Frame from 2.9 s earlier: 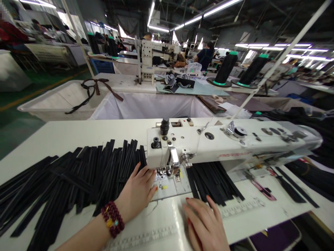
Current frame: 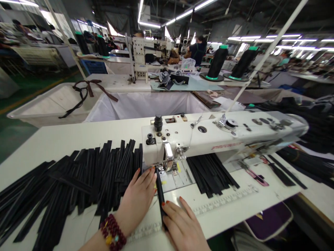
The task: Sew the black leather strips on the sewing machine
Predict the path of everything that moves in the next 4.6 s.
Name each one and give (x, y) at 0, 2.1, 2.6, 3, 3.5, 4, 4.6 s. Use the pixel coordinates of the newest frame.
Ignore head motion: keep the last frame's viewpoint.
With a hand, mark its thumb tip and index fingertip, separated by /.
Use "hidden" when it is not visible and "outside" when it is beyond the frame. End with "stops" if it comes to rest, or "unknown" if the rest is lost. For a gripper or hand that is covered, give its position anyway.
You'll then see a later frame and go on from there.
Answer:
black leather strip: (161, 197) (156, 172) (135, 169) (155, 216) (160, 197) (160, 195) (160, 193)
right hand: (166, 225)/(163, 222) (160, 185)/(157, 182) (164, 191)/(156, 186) outside/(145, 250) (173, 227)/(164, 223) (171, 218)/(165, 214) (171, 222)/(165, 220)

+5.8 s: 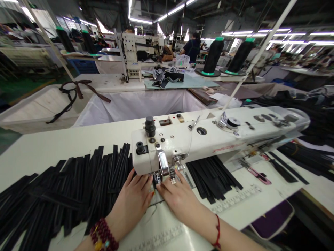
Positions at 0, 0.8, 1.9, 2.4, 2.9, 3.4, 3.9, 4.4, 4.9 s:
black leather strip: (156, 181) hidden (136, 180) (135, 163) stops
black leather strip: hidden hidden (205, 180) (185, 192) (162, 206) (159, 200) (160, 204) (159, 195) (156, 184)
left hand: (151, 190)/(154, 182) (153, 186)/(152, 181) (144, 167)/(152, 169) (145, 198)/(153, 187) (151, 201)/(156, 188) (153, 192)/(155, 182) (155, 200)/(156, 187) (153, 192)/(154, 182) (151, 188)/(150, 186)
right hand: (163, 192)/(157, 186) (199, 209)/(186, 198) (218, 193)/(213, 183) unknown

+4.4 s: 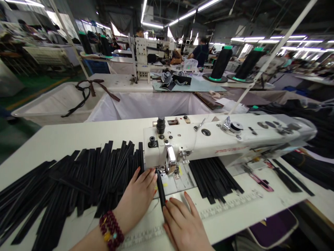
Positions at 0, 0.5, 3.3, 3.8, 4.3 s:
black leather strip: (161, 190) (159, 180) (162, 227) (160, 198) (161, 198)
left hand: (156, 187)/(157, 178) (154, 183)/(154, 181) (146, 208)/(152, 200) (153, 193)/(159, 180) (154, 191)/(159, 179)
right hand: (163, 220)/(162, 210) (164, 197)/(159, 190) outside/(163, 241) (167, 224)/(159, 216) (167, 222)/(160, 216)

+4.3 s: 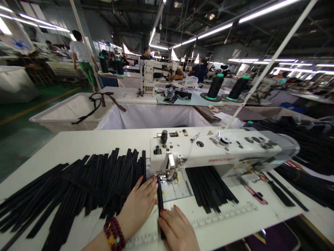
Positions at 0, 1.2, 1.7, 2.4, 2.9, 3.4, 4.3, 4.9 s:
black leather strip: (161, 204) (160, 193) (159, 184) (156, 175) (144, 176) hidden hidden hidden
bunch of black leather strips: (86, 185) (86, 185) (86, 185) (86, 185) (89, 187) (97, 189) (101, 193) (98, 170)
left hand: (154, 197)/(160, 187) (156, 191)/(158, 184) (156, 190)/(157, 184) (150, 180)/(155, 180) (126, 192)/(135, 179) (47, 193)/(45, 185) (86, 177)/(101, 175) (78, 197)/(78, 158)
right hand: (166, 227)/(159, 221) (162, 216)/(160, 210) (164, 198)/(158, 193) (160, 189)/(158, 186) (144, 213)/(139, 197) (109, 182)/(126, 166) (92, 171)/(96, 171) (70, 194)/(92, 161)

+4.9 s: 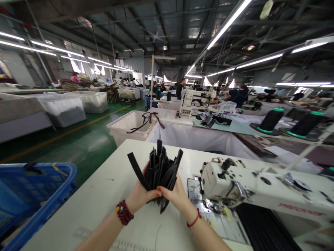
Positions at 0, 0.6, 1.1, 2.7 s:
bunch of black leather strips: (159, 174) (158, 181) (158, 181) outside
left hand: (163, 191)/(155, 161) (161, 208)/(155, 169) (163, 199)/(155, 170) (141, 212)/(141, 201)
right hand: (158, 186)/(164, 166) (155, 198)/(165, 169) (162, 197)/(167, 167) (145, 209)/(137, 196)

